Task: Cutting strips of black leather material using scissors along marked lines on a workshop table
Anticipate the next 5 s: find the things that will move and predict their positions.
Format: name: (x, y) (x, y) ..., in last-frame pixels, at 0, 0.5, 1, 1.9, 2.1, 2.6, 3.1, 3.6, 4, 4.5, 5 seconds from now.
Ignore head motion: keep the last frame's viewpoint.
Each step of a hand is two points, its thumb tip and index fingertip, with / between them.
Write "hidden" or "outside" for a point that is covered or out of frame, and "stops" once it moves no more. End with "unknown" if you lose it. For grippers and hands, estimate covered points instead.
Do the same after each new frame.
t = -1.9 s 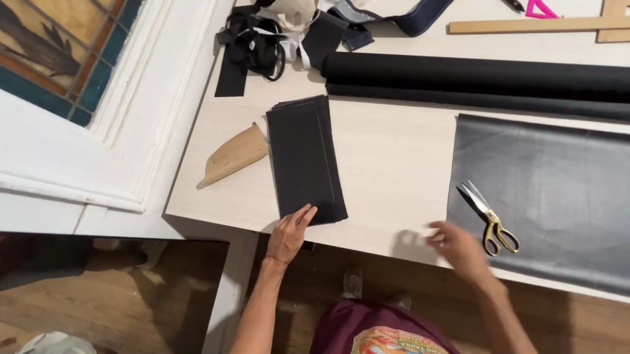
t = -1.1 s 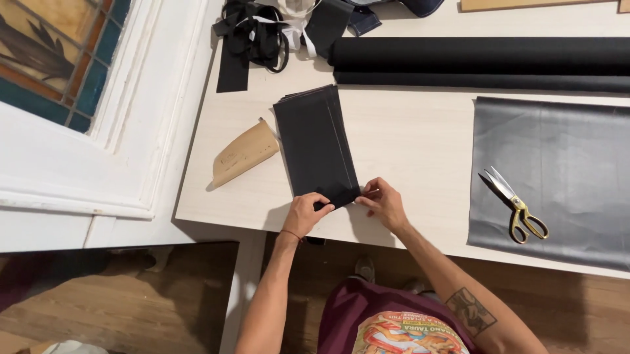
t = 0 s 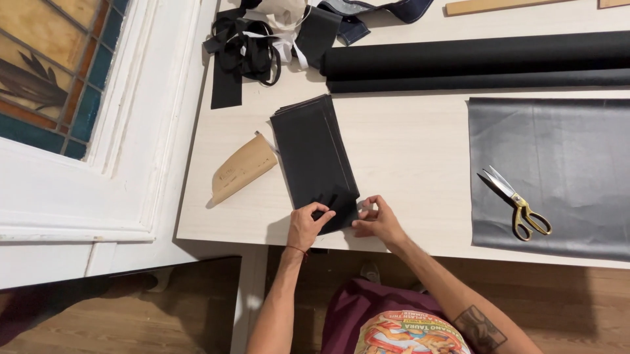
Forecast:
gold-handled scissors: (518, 203) (518, 203) (518, 203) (517, 201) (526, 202) (585, 216) (590, 305) (560, 283) (559, 277) (560, 273) (568, 254)
left hand: (335, 212)/(329, 211) (336, 212)/(333, 213) (335, 221)/(335, 204) (488, 239)/(485, 214) (487, 240)/(486, 210) (516, 243)/(485, 206) (555, 250)/(555, 241) (572, 242)/(570, 244) (571, 238)/(572, 243) (579, 241)/(576, 244) (576, 243)/(574, 245)
right hand: (351, 224)/(364, 206) (349, 212)/(360, 205) (352, 219)/(361, 207) (520, 225)/(517, 213) (543, 224)/(539, 211) (596, 243)/(607, 213) (596, 319)/(587, 340) (554, 299)/(558, 313) (553, 295)/(562, 312) (552, 288)/(559, 304) (562, 266)/(559, 283)

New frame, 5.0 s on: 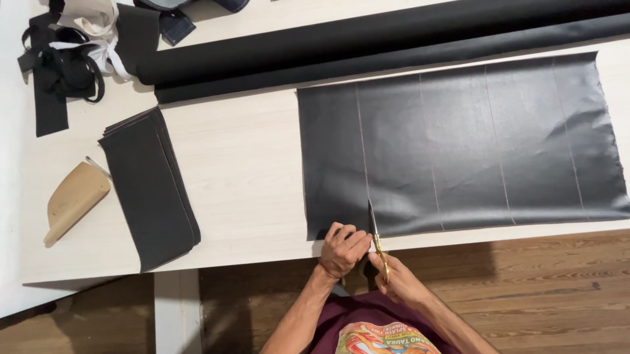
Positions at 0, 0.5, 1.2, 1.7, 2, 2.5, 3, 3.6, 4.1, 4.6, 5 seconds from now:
gold-handled scissors: (377, 241) (377, 232) (374, 222) (371, 202) (369, 190) (365, 165) (361, 144) (358, 118) (355, 100) (414, 158) (393, 172)
black leather strip: hidden hidden hidden hidden hidden hidden hidden hidden hidden (324, 176) (236, 173)
left hand: (369, 234)/(369, 236) (365, 248)/(369, 236) (383, 261)/(379, 231) (385, 261)/(381, 231) (384, 259)/(377, 232) (374, 264)/(377, 233) (374, 263)/(377, 232) (373, 260)/(376, 231) (376, 264)/(375, 232) (309, 254)/(332, 242) (204, 232)/(215, 217)
right hand: (370, 254)/(374, 268) (372, 242)/(368, 259) (365, 232)/(367, 250) (362, 212)/(372, 230) (360, 201)/(371, 218) (356, 175)/(370, 191) (352, 154)/(363, 170) (350, 123)/(355, 143) (346, 104)/(351, 124) (403, 168)/(403, 201) (381, 187)/(384, 199)

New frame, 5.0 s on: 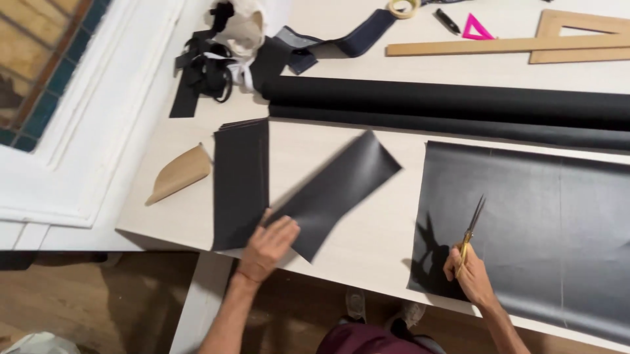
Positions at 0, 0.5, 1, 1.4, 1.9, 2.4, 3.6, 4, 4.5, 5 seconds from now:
gold-handled scissors: (468, 236) (386, 234) (382, 302) (395, 329) (391, 314) (393, 311) (393, 296) (394, 282) (396, 266) (393, 263)
marked black leather sheet: (532, 234) (532, 234) (532, 234) (459, 216) stops
black leather strip: (333, 195) (243, 181) (237, 184) stops
left hand: (287, 237)/(298, 227) (228, 237)/(236, 224) (337, 265)/(334, 247) (384, 272)/(382, 274) (390, 274)/(388, 277) (387, 272)/(389, 275) (388, 275)/(389, 277) (387, 279)/(388, 278) (386, 276)/(379, 280) (390, 292)/(394, 268)
right hand: (453, 247)/(451, 260) (373, 243)/(381, 249) (382, 327)/(382, 335) (388, 345)/outside (380, 328)/(378, 340) (382, 327)/(382, 341) (383, 308)/(389, 325) (385, 292)/(385, 310) (389, 274)/(380, 291) (386, 270)/(378, 285)

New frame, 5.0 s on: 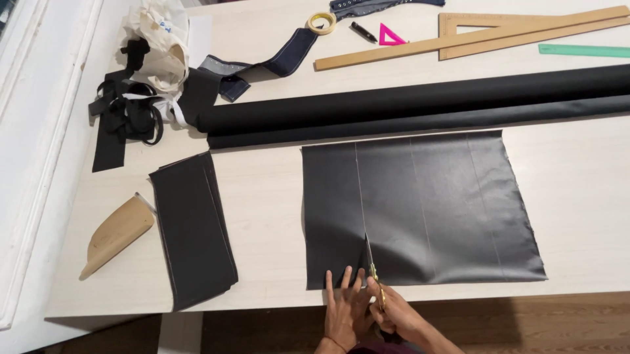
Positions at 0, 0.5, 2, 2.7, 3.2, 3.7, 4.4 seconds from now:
gold-handled scissors: (373, 270) (371, 256) (358, 194) (354, 173) (376, 185) (406, 220) (381, 284)
black leather strip: hidden hidden hidden hidden (332, 227) (220, 215) (194, 227)
left hand: (376, 300)/(375, 275) (388, 314)/(380, 279) (383, 318)/(378, 286) (386, 311)/(377, 285) (336, 301)/(347, 281) (222, 281)/(226, 268) (278, 288)/(268, 275)
right hand: (367, 279)/(364, 297) (365, 266)/(366, 283) (351, 201)/(360, 217) (347, 176)/(357, 191) (372, 188)/(380, 211) (396, 232)/(397, 245) (387, 304)/(389, 328)

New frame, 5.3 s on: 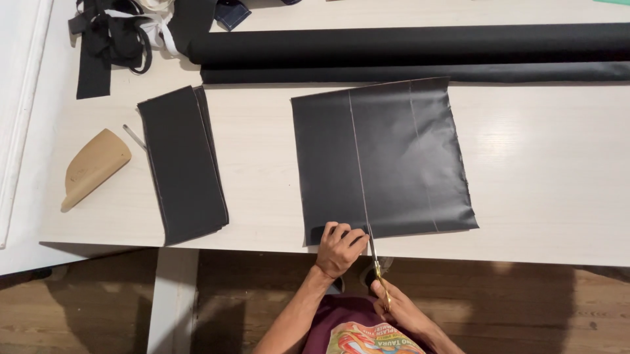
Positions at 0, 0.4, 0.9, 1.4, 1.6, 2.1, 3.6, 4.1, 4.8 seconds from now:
gold-handled scissors: (377, 265) (376, 264) (373, 255) (371, 243) (369, 239) (371, 237) (356, 204) (352, 185) (346, 156)
marked black leather sheet: (382, 161) (381, 161) (380, 160) (379, 163) (376, 163) (373, 164) (370, 164) (369, 163) (366, 167)
left hand: (363, 233)/(365, 238) (362, 233)/(364, 238) (361, 237)/(365, 237) (360, 241)/(363, 239) (361, 243)/(359, 245) (369, 252)/(359, 231) (368, 265)/(366, 236) (369, 266)/(366, 237) (366, 270)/(364, 239)
right hand: (372, 283)/(378, 297) (370, 282)/(379, 296) (368, 271)/(376, 285) (368, 256)/(375, 273) (365, 251)/(363, 266) (375, 237)/(369, 264) (350, 213)/(354, 230) (346, 193)/(345, 209) (339, 161)/(344, 179)

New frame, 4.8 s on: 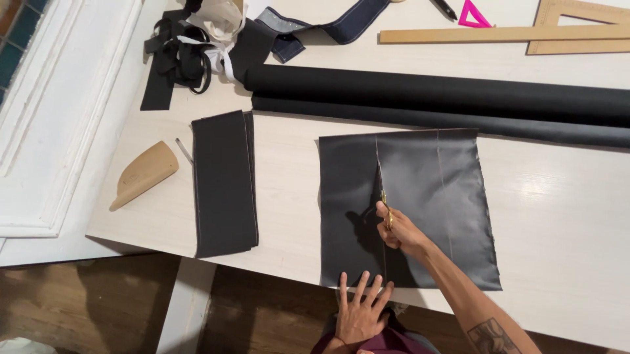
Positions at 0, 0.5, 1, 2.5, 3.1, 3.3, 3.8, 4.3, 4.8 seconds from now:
gold-handled scissors: (384, 198) (382, 175) (380, 160) (377, 254) (406, 344) (400, 334) (399, 329) stops
black leather strip: hidden hidden (351, 214) (225, 188) (230, 186) stops
left hand: (390, 316)/(392, 284) (395, 311)/(392, 285) (393, 302)/(391, 285) (266, 256)/(259, 234) (392, 290)/(391, 290) (398, 290)/(395, 290) stops
right hand: (377, 203)/(378, 220) (374, 178)/(383, 197) (372, 163)/(378, 180) (367, 273)/(375, 283) outside (389, 346)/outside (387, 343)/outside stops

